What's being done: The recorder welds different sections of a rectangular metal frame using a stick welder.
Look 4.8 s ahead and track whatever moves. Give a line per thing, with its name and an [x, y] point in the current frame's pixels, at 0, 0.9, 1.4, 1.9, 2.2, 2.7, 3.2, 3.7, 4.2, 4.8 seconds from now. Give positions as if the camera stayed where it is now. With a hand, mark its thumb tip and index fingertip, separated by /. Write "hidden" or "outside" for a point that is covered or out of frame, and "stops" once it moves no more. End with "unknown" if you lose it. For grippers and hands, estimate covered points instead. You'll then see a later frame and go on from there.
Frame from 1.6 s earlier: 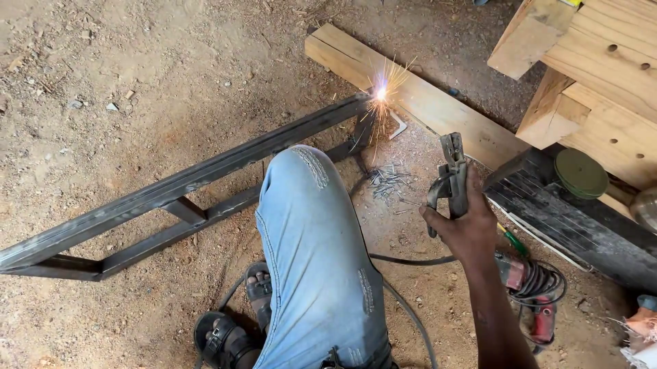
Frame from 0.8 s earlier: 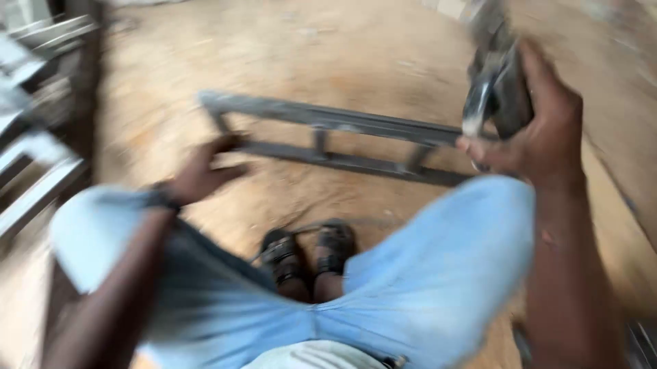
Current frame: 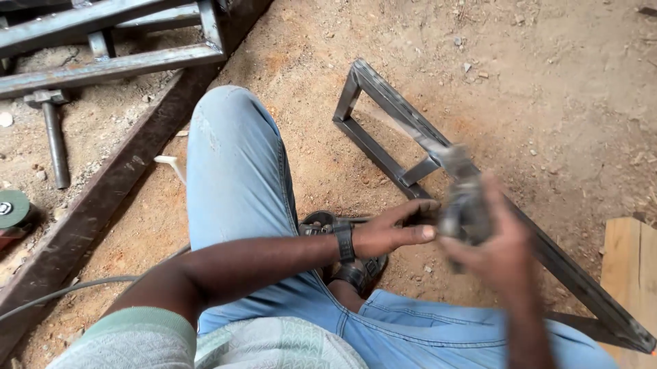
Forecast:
welding electrode holder with rod: [464, 205] [391, 173] [393, 172] [393, 170] [394, 171] [391, 173] [395, 171] [395, 173] [397, 172] [400, 172]
left hand: [430, 235]/[433, 206] [378, 177]/[376, 185] [382, 177]/[377, 187] [383, 177]/[379, 185] [383, 178]/[378, 186] [382, 180]/[377, 186] [382, 179]/[378, 187] [385, 179]/[380, 186] stops
right hand: [441, 238]/[491, 172] [375, 183]/[407, 165] [377, 183]/[410, 163] [377, 181]/[412, 161] [379, 182]/[411, 160] [381, 186]/[408, 161] [373, 182]/[411, 162] [380, 184]/[409, 163] [385, 180]/[409, 164] [385, 177]/[408, 163]

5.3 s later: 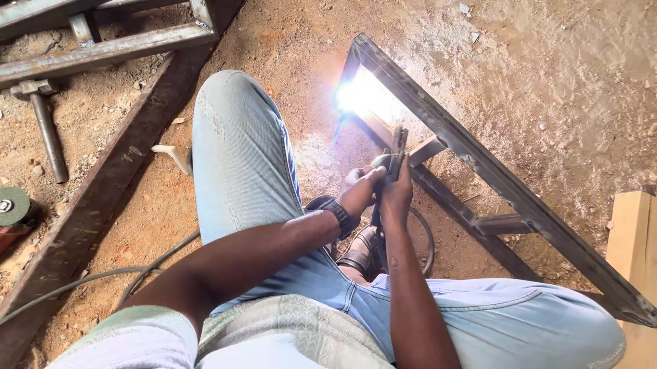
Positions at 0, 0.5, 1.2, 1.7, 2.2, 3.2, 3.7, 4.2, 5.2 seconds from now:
welding electrode holder with rod: [393, 161] [393, 160] [393, 160] [397, 161] [397, 162] [399, 161] [399, 162] [414, 169] [439, 124]
left hand: [380, 169]/[376, 175] [380, 169]/[376, 174] [380, 168]/[378, 174] [382, 169]/[380, 173] [384, 169]/[380, 174] [387, 170]/[383, 174] [386, 170]/[383, 175] [415, 204]/[396, 188] [416, 175]/[424, 162]
right hand: [378, 170]/[404, 153] [375, 169]/[405, 150] [374, 168]/[408, 151] [380, 167]/[397, 151] [380, 168]/[406, 151] [380, 170]/[412, 154] [386, 171]/[412, 153] [388, 183]/[414, 152] [405, 158]/[464, 95]

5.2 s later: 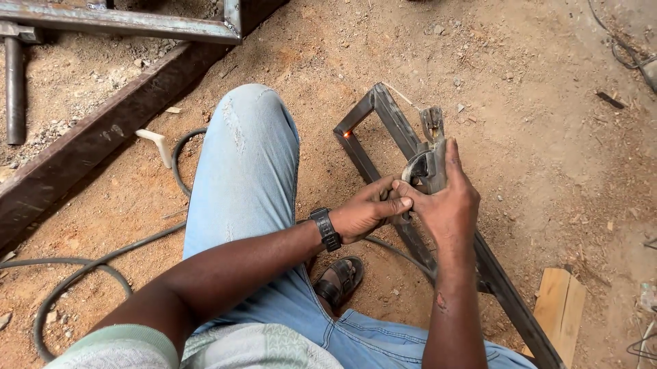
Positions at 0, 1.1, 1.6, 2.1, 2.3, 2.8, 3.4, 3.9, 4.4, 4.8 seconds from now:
welding electrode holder with rod: [431, 162] [442, 160] [446, 158] [456, 153] [448, 162] [443, 155] stops
left hand: [406, 202]/[411, 192] [408, 202]/[423, 185] [408, 206]/[426, 181] [409, 207]/[426, 182] [409, 206]/[427, 182] [407, 203]/[419, 173] [409, 201]/[425, 175] stops
right hand: [397, 186]/[455, 142] [407, 179]/[467, 138] [418, 172]/[480, 131] [425, 172]/[489, 132] [417, 181]/[476, 138] [410, 174]/[471, 129] stops

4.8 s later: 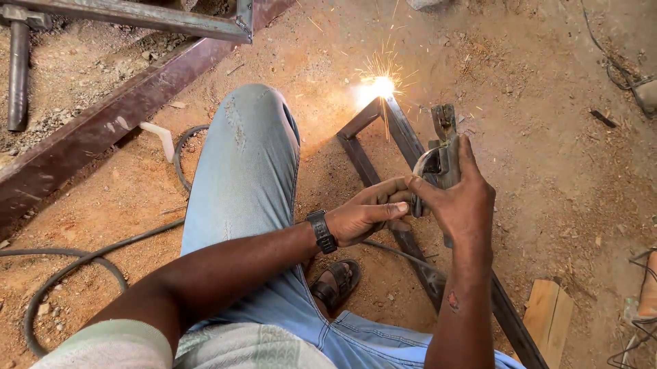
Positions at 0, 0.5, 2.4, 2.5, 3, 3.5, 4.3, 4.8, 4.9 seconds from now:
rectangular steel frame with two crossbars: [435, 238] [435, 238] [435, 238] [435, 238] [431, 257] [385, 263] [352, 288] [428, 234] [427, 239]
welding electrode holder with rod: [442, 160] [442, 163] outside outside outside outside stops
left hand: [405, 206]/[421, 182] [403, 208]/[418, 183] [409, 254]/[427, 227] [417, 234]/[439, 207] [407, 192]/[419, 182] [344, 201]/[345, 199] [299, 235]/[303, 228] [373, 187]/[374, 180] [378, 188]/[381, 179]
right hand: [410, 180]/[469, 137] [407, 182]/[465, 141] outside outside outside outside [432, 342]/[435, 329] [537, 326]/[549, 317] [526, 330]/[540, 320]

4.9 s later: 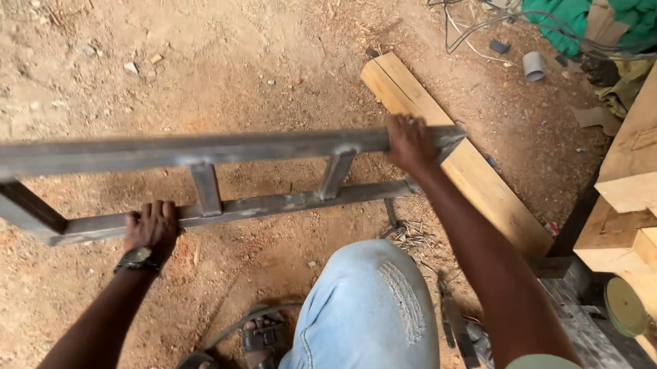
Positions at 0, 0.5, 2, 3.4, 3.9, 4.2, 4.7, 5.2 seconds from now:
welding electrode holder with rod: [453, 320] hidden [434, 249] [429, 236] [418, 232] [407, 240] stops
left hand: [178, 226]/[168, 217] [180, 199]/[151, 150] [159, 173]/[141, 173] [164, 172]/[150, 176] [162, 166]/[148, 167] stops
right hand: [392, 150]/[388, 134] [370, 177]/[384, 144] [406, 269]/[447, 235] [400, 251]/[439, 216] [395, 249]/[429, 227] [396, 241]/[409, 241] stops

